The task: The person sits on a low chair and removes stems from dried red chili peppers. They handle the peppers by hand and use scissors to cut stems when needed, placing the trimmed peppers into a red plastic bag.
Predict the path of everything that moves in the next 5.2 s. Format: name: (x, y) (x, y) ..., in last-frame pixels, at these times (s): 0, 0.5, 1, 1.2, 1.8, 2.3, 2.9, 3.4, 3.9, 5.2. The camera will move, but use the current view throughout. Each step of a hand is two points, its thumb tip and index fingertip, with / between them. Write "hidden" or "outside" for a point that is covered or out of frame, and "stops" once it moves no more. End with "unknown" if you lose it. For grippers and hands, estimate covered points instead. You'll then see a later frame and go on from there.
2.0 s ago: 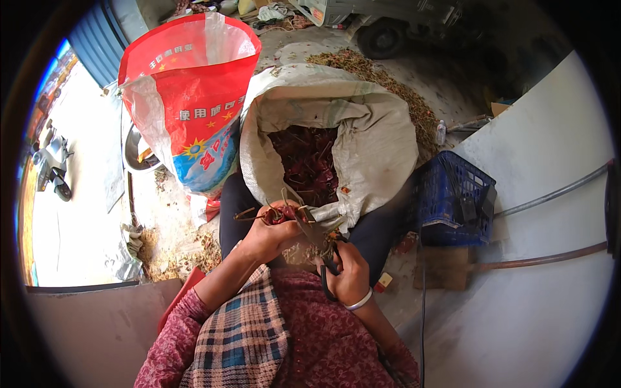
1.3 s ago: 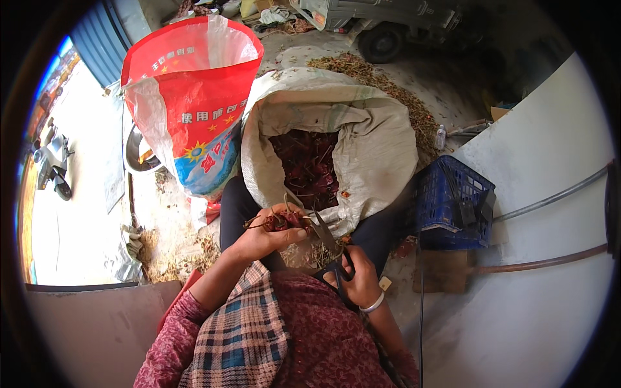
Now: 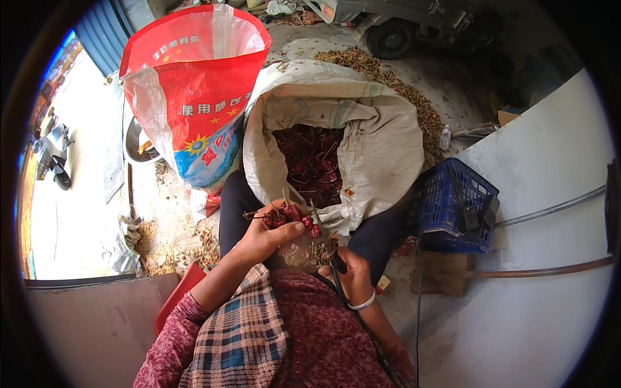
bunch of dried red chilies: (288, 217) (282, 220) (282, 217) (280, 215) (284, 216) (288, 225) (280, 221) (284, 226) (279, 228) (281, 223)
left hand: (301, 226)/(302, 214) (297, 235)/(297, 223) (297, 228)/(299, 215) (297, 226)/(298, 212) (301, 228)/(302, 215) (308, 238)/(311, 222) (306, 226)/(304, 220) (307, 234)/(308, 223) (303, 241)/(303, 230) (303, 240)/(305, 225)
right hand: (315, 267)/(329, 260) (311, 281)/(329, 241) (308, 283)/(320, 253) (308, 274)/(323, 251) (306, 278)/(320, 256) (324, 275)/(341, 241) (316, 273)/(324, 262) (337, 285)/(315, 268) (316, 282)/(329, 249) (322, 268)/(344, 255)

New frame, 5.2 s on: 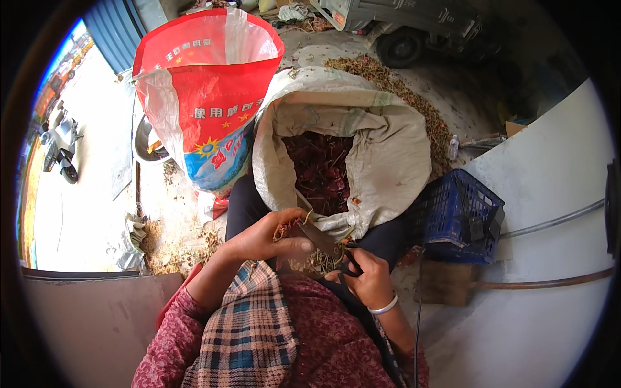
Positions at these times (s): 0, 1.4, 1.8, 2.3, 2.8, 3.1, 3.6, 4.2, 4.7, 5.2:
black-handled scissors: (335, 252) (333, 253) (336, 251) (334, 253) (330, 248) (329, 246) (335, 248) (366, 223) (352, 209) (365, 194)
bunch of dried red chilies: (289, 229) (306, 226) (292, 228) (289, 230) (291, 225) (295, 225) (297, 227) (185, 21) hidden hidden
left hand: (310, 246)/(313, 231) (314, 219)/(313, 218) (308, 227)/(312, 225) (310, 233)/(309, 237) (303, 231)/(308, 228) (309, 233)/(315, 235) (320, 229)/(319, 234) (190, 15)/(176, 20) (302, 165)/(304, 159) (296, 160)/(300, 150)
right hand: (328, 274)/(349, 262) (342, 280)/(312, 284) (322, 279)/(340, 247) (325, 269)/(338, 260) (324, 274)/(352, 246) (321, 269)/(348, 244) (329, 265)/(346, 255) (354, 231)/(366, 232) (343, 220)/(348, 225) (360, 206)/(372, 197)

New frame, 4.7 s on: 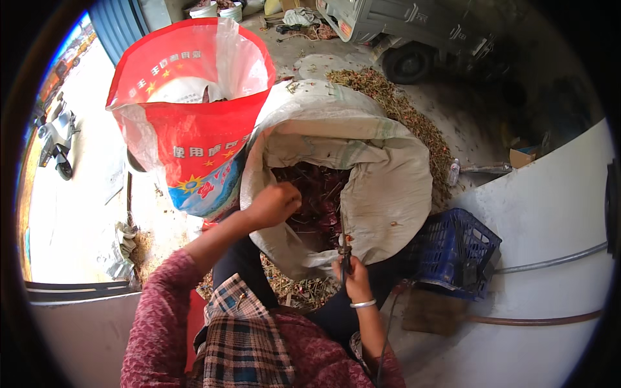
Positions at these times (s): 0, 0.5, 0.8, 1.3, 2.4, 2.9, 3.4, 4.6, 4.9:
black-handled scissors: (344, 251) (359, 233) (382, 206) (383, 211) stops
white woven sack of chilies: (336, 179) (336, 179) (336, 179) (336, 179) (336, 179) (336, 179) (333, 188) (326, 192) (320, 186)
few long-stemmed dried red chilies: hidden hidden (305, 205) (302, 206) (298, 245) (293, 262) (325, 254) (314, 244) (318, 250)
left hand: (295, 206)/(297, 198) (291, 188)/(295, 176) (300, 210)/(303, 199) (312, 194)/(316, 196) (302, 229)/(321, 229) (287, 242)/(306, 239) (276, 243)/(267, 234) (295, 258)/(295, 255) (205, 195)/(203, 197)
right hand: (334, 263)/(339, 266) (353, 246)/(367, 236) (375, 220)/(387, 210) (330, 228)/(338, 215) (321, 252)/(324, 251) (292, 276)/(293, 270) (324, 267)/(321, 269) (319, 261)/(320, 263) (323, 269)/(324, 271)

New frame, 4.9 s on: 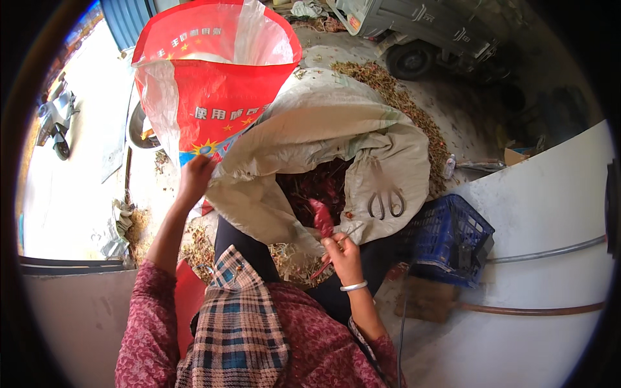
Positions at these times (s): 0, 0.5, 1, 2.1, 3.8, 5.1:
few long-stemmed dried red chilies: (323, 221) (282, 255) (309, 240) (331, 222) (313, 250) (201, 36)
left hand: (213, 164)/(210, 166) (306, 214)/(307, 198) (288, 183)/(286, 152) (327, 219)/(338, 199) (320, 261)/(319, 252) (200, 43)/(198, 31)
right hand: (327, 240)/(327, 243) (292, 267)/(298, 265) (313, 254)/(316, 254) (339, 235)/(339, 238) (320, 243)/(320, 243) (311, 260)/(318, 265)

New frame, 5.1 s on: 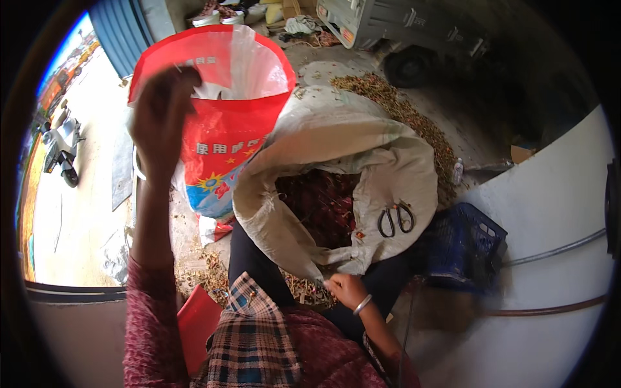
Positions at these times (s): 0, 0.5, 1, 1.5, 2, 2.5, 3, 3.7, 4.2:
dried red chili pepper: hidden (343, 217) (334, 218) (327, 253) (323, 251) (156, 55) hidden hidden hidden
dried red chili pepper: hidden hidden hidden hidden hidden hidden (334, 212) (318, 247) (317, 271)
left hand: (186, 86)/(183, 72) (272, 211)/(278, 194) (327, 230)/(325, 207) (328, 261)/(324, 257) (325, 259)/(326, 251) (165, 68)/(149, 49) (274, 197)/(279, 184) (321, 256)/(322, 255) (320, 283)/(318, 278)
right hand: (324, 283)/(332, 288) (343, 217)/(349, 214) (345, 217)/(346, 216) (338, 237)/(334, 242) (339, 234)/(335, 239) (331, 241)/(336, 233) (336, 215)/(337, 216) (331, 249)/(333, 243) (328, 258)/(328, 266)

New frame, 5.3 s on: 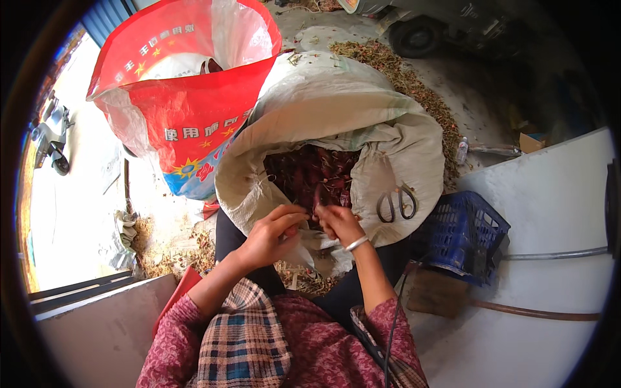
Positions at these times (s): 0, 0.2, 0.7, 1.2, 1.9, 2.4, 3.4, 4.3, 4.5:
dried red chili pepper: (318, 202) (312, 244) (297, 260) (307, 263) (150, 8) hidden hidden hidden hidden
dried red chili pepper: hidden hidden hidden hidden hidden hidden (301, 247) (301, 257) (287, 249)
left hand: (299, 235)/(304, 218) (309, 245)/(321, 224) (303, 267)/(303, 252) (299, 272)/(312, 261) (157, 25)/(131, 2) (259, 218)/(265, 205) (306, 257)/(308, 240) (304, 266)/(309, 260) (291, 260)/(287, 252)
right hand: (319, 207)/(320, 221) (321, 232)/(314, 247) (316, 252)/(320, 251) (327, 244)/(325, 257) (295, 271)/(297, 265) (327, 213)/(339, 205) (312, 250)/(315, 245) (341, 230)/(338, 238) (314, 259)/(314, 259)

